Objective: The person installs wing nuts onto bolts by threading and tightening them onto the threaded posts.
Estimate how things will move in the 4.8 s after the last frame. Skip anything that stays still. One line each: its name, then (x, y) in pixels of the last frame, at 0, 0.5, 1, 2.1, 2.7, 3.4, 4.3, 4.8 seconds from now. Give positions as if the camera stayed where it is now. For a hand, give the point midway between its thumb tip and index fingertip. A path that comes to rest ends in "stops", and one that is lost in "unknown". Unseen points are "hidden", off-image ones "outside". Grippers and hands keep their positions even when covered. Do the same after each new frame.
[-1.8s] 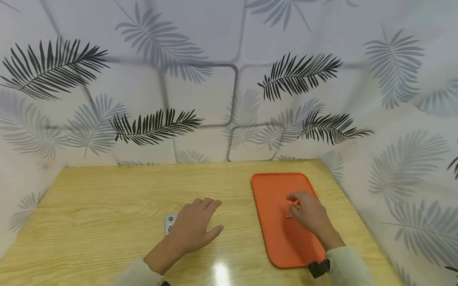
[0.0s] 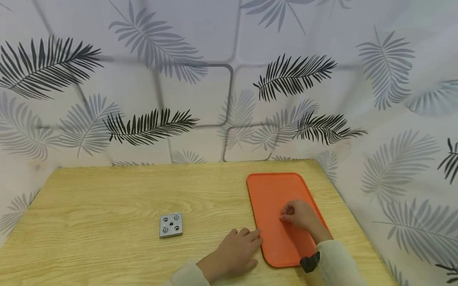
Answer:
small metal wing nut: (282, 216) (279, 220) hidden (239, 204) (219, 209) (185, 220) (165, 221) (163, 223)
left hand: (260, 243) (244, 240) (208, 218) (171, 220) stops
right hand: (279, 212) (277, 216) (272, 210) (238, 199) (220, 203) (190, 212) (170, 217) (169, 218)

